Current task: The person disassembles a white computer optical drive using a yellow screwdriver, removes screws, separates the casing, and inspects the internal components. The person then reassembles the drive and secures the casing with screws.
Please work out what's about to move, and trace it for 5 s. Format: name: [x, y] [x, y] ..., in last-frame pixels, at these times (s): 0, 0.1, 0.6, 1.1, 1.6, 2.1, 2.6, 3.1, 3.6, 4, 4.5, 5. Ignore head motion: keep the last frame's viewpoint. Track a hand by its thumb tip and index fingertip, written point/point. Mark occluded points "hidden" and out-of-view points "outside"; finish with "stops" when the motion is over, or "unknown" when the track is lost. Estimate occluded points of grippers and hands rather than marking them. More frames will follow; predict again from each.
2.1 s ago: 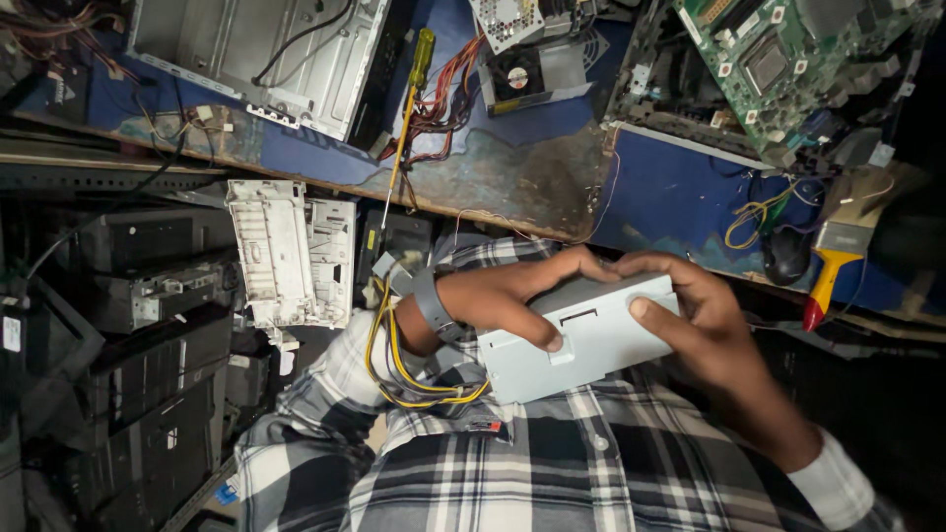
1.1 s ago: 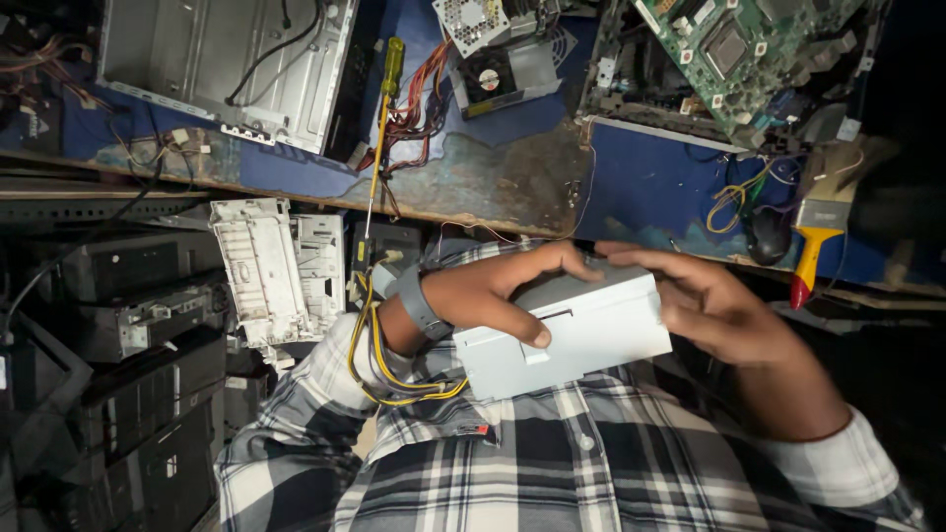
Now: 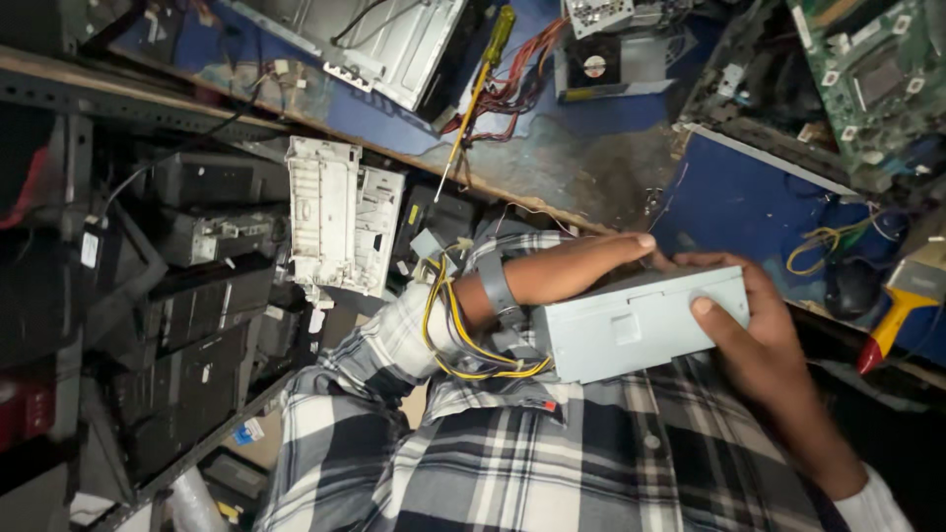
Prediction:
gray metal power supply unit with yellow wires: [643, 324] [653, 317] [650, 310] [648, 312] [651, 319] [665, 311] [647, 239] [607, 220] [587, 205] [555, 192] [522, 217] [545, 212]
left hand: [648, 236]/[665, 269] [627, 238]/[641, 265] [579, 321]/[600, 270] [584, 293]/[600, 273] [555, 267]/[613, 280] [557, 261]/[617, 266] [603, 293]/[598, 205] [603, 228]/[577, 193] [562, 215]/[557, 169] [489, 229]/[465, 209] [487, 248]/[505, 175] [494, 236]/[515, 169]
right hand: [700, 303]/[697, 263] [710, 301]/[705, 264] [695, 316]/[714, 268] [655, 326]/[697, 248] [607, 366]/[648, 281] [612, 351]/[664, 276] [674, 231]/[675, 203] [644, 159]/[611, 164] [600, 187]/[600, 176] [537, 216]/[566, 161] [509, 241]/[535, 189] [560, 249]/[592, 200]

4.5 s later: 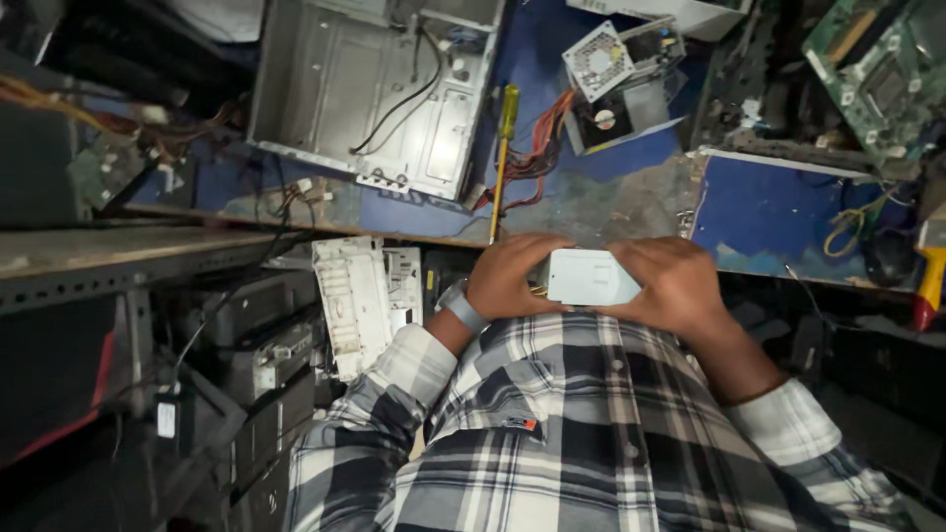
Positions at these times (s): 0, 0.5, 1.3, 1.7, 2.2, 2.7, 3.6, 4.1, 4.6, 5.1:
gray metal power supply unit with yellow wires: [608, 278] [621, 265] [600, 223] [610, 220] [610, 220] [609, 218] [612, 218] [621, 219] stops
long yellow screwdriver: [501, 168] [501, 168] [501, 168] [501, 168] [501, 168] [497, 169] [641, 226] [642, 322] [736, 361] [786, 376]
left hand: [570, 311]/[572, 241] [568, 297]/[572, 231] [566, 248]/[565, 202] [576, 247]/[574, 200] [582, 246]/[584, 201] [499, 243]/[475, 220] [568, 252]/[562, 247] [598, 293]/[589, 280] [775, 274]/[786, 257] [788, 217]/[789, 212]
right hand: [595, 301]/[611, 249] [640, 295]/[658, 244] [620, 250]/[638, 200] [622, 251]/[648, 199] [591, 254]/[619, 201] [587, 245]/[614, 202] [588, 243]/[618, 191] [755, 337]/[701, 332] [727, 406]/[714, 414] [768, 428]/[756, 424]

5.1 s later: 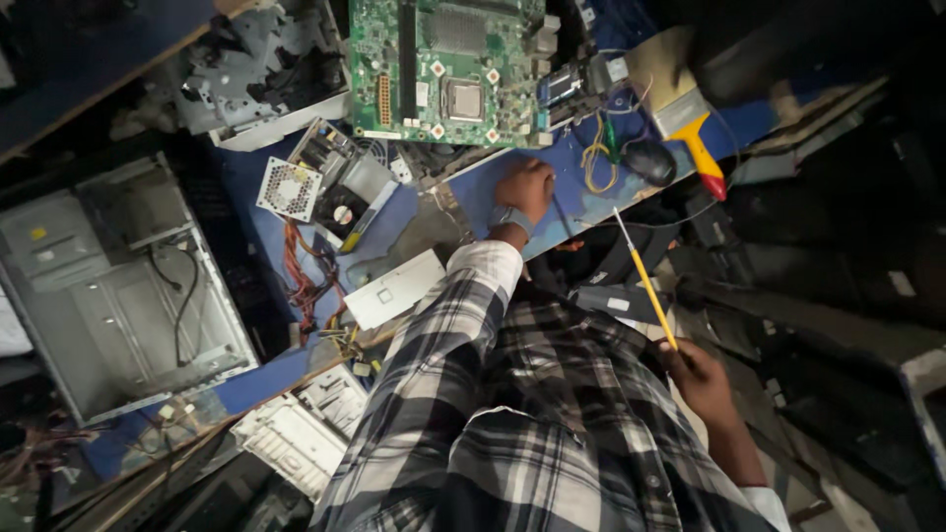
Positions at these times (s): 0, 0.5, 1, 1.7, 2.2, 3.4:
long yellow screwdriver: [653, 296] [594, 253] [539, 248] [527, 264] [508, 299] [527, 322]
small metal screw: hidden [506, 188] [437, 225] [431, 240] [415, 258] [468, 246]
left hand: [553, 173]/[552, 167] [492, 186]/[502, 183] [431, 229]/[439, 223] [419, 239]/[428, 236] [405, 261]/[414, 255] [439, 307]/[401, 257]
right hand: [666, 350]/[660, 349] [638, 298]/[627, 293] [600, 271]/[588, 273] [593, 290]/[580, 297] [578, 339]/[574, 333] [575, 377]/[575, 373]

